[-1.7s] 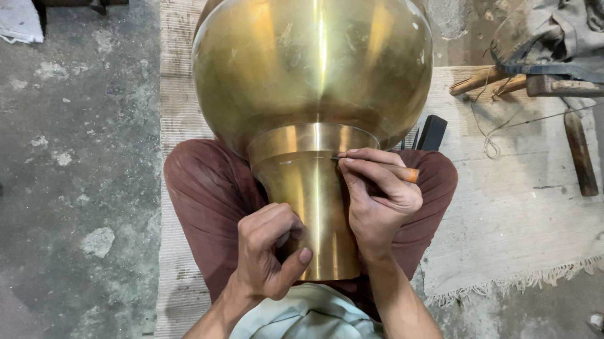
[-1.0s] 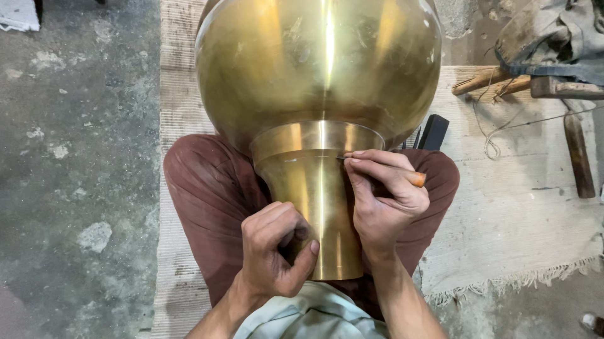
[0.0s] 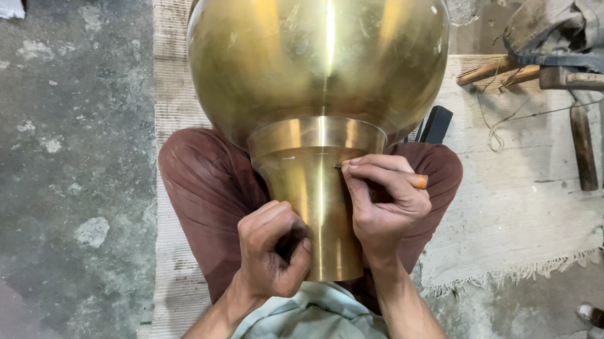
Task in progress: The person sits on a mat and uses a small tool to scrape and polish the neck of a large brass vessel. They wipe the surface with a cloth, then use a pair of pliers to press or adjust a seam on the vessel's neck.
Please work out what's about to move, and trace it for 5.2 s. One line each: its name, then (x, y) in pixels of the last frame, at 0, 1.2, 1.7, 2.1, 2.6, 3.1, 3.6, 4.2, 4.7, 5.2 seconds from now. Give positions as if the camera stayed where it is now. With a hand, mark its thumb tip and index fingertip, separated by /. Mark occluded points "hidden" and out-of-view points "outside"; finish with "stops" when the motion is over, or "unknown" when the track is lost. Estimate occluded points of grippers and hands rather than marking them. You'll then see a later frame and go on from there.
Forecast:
small scriber with orange handle: (388, 175) (387, 178) (386, 183) (384, 185) (385, 187) (384, 189) (384, 192) (383, 201) stops
left hand: (303, 245)/(296, 240) (301, 244)/(295, 240) (301, 243)/(294, 240) (300, 242)/(294, 239) (300, 240)/(293, 238) (301, 239)/(294, 239) (300, 235)/(293, 236) (302, 232)/(293, 232) stops
right hand: (344, 165)/(352, 166) (344, 173)/(350, 174) (344, 179)/(350, 179) (343, 181)/(349, 180) (342, 186)/(349, 186) (342, 189)/(349, 191) (343, 192)/(349, 195) (341, 202)/(349, 206) stops

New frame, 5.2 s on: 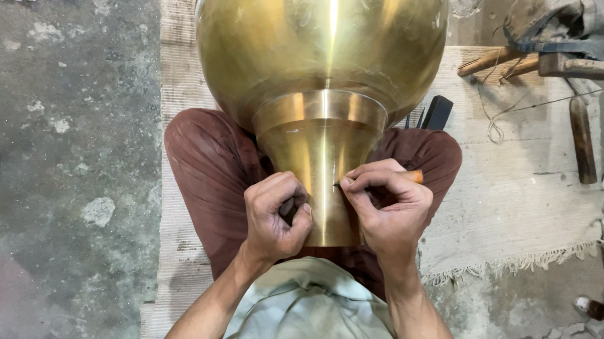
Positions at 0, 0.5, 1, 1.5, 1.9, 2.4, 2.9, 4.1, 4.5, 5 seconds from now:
large brass vessel: (321, 65) (322, 66) (322, 66) (322, 66) (322, 61) (323, 59) (317, 63) (324, 53) stops
small scriber with orange handle: (383, 180) (383, 191) (382, 203) (382, 221) (386, 218) (461, 212) hidden hidden hidden hidden
dark metal dividers (plier-like tool): (414, 121) (414, 121) (414, 121) (414, 121) (414, 121) (414, 121) (414, 121) (414, 121) (412, 121) (515, 165)
left hand: (304, 207)/(296, 205) (303, 206)/(295, 204) (301, 204)/(294, 204) (301, 203)/(293, 202) (297, 202)/(291, 202) (287, 198)/(279, 198) (278, 184)/(269, 188) (240, 164)/(239, 152) (259, 160)/(258, 139) (295, 178)/(293, 157)
right hand: (342, 180)/(350, 186) (343, 193)/(351, 199) (342, 206)/(348, 213) (340, 225)/(349, 234) (356, 224)/(364, 230) (449, 202)/(450, 194) (391, 195)/(392, 185) (389, 147)/(390, 140) (392, 144)/(392, 138) (506, 172)/(497, 171)

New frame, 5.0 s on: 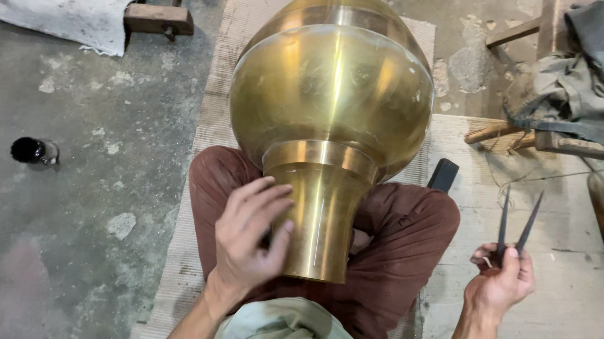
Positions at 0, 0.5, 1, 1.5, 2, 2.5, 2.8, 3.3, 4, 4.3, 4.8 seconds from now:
dark metal dividers (plier-like tool): (514, 237) (381, 278) (380, 331) (376, 318) (384, 337) outside (384, 312) (411, 266) (387, 198) (380, 197) (376, 198)
left hand: (292, 221)/(292, 202) (349, 286)/(358, 244) (352, 338)/(349, 324) (350, 331)/(341, 324) (357, 338)/(346, 337) outside/(330, 335) (346, 323)/(331, 317) (349, 284)/(331, 246) (339, 231)/(349, 196) (341, 228)/(351, 189) (341, 228)/(349, 191)
right hand: (511, 244)/(502, 242) (395, 284)/(388, 271) (396, 317)/(386, 292) (380, 323)/(374, 315) (383, 331)/(376, 332) (376, 329)/(376, 337) (377, 277)/(362, 274) (413, 262)/(412, 226) (385, 223)/(402, 176) (380, 222)/(393, 172) (381, 219)/(383, 173)

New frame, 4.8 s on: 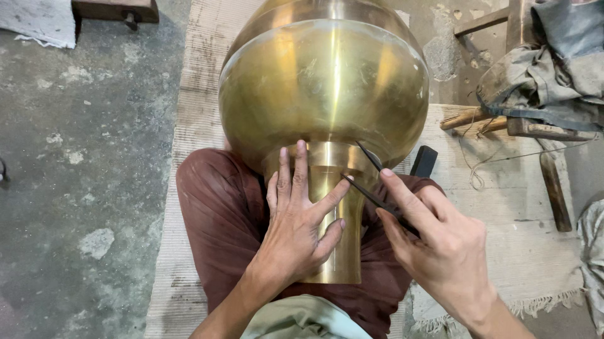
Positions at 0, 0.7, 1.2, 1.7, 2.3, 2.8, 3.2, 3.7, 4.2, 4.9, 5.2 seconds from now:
dark metal dividers (plier-like tool): (389, 196) (317, 166) hidden hidden hidden hidden hidden hidden (337, 192) (349, 196) (351, 191)
left hand: (340, 223)/(347, 186) (267, 189)/(279, 142) (236, 162)/(327, 116) (226, 156)/(327, 121) (219, 159)/(309, 120) (224, 160)/(313, 124) (227, 159)/(313, 125) (242, 166)/(282, 135) (297, 191)/(304, 170) (289, 199)/(305, 176) (281, 203)/(290, 183)
right hand: (384, 213)/(388, 169) (348, 167)/(309, 158) (344, 164)/(321, 154) (325, 162)/(342, 158) (314, 163)/(335, 162) (309, 169)/(329, 166) (317, 167)/(334, 170) (325, 164)/(332, 158) (360, 186)/(344, 169) (367, 183)/(362, 170) (376, 181)/(352, 167)

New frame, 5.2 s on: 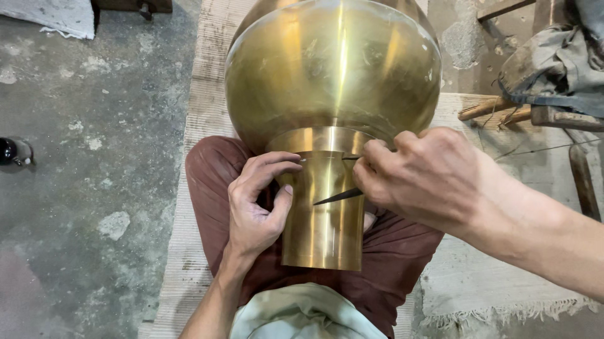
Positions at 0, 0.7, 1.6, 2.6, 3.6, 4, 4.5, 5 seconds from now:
dark metal dividers (plier-like tool): (360, 179) (389, 203) (382, 201) (319, 183) (326, 188) (327, 190) (325, 191) (330, 192)
left hand: (287, 189)/(296, 170) (353, 262)/(349, 221) (355, 261)/(347, 218) (300, 219)/(300, 201) (305, 232)/(301, 198) stops
right hand: (385, 169)/(361, 154) (404, 228)/(377, 175) (429, 224)/(365, 187) (347, 180)/(367, 170) (353, 204)/(301, 187) (359, 201)/(301, 191) (356, 202)/(296, 192) (369, 200)/(306, 192)

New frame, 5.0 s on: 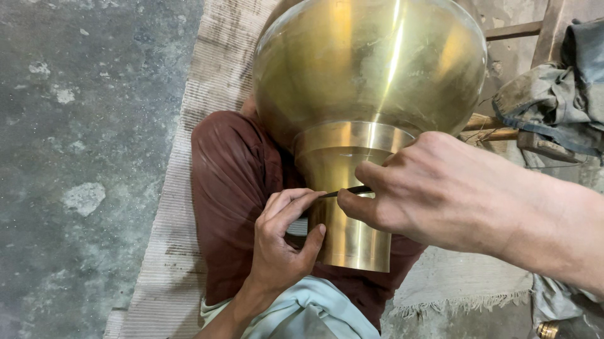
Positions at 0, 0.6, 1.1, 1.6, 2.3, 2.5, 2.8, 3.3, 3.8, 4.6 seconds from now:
dark metal dividers (plier-like tool): (361, 190) (353, 191) hidden hidden (355, 177) (375, 177) (390, 182) (391, 181) (391, 178) hidden
left hand: (323, 227)/(322, 195) (313, 225)/(312, 188) (303, 227)/(311, 193) (307, 226)/(313, 197) (305, 224)/(313, 195) (308, 221)/(313, 198) (333, 231)/(330, 211) (339, 235)/(334, 215) (332, 233)/(326, 216) (292, 213)/(295, 184)
right hand: (401, 203)/(333, 187) (388, 192)/(341, 185) (346, 190)/(366, 191) (348, 190)/(366, 190) (391, 179)/(423, 182) (408, 181)/(346, 178) (417, 192)/(358, 179) (422, 198)/(363, 174) (416, 194)/(359, 174) (360, 187)/(381, 189)

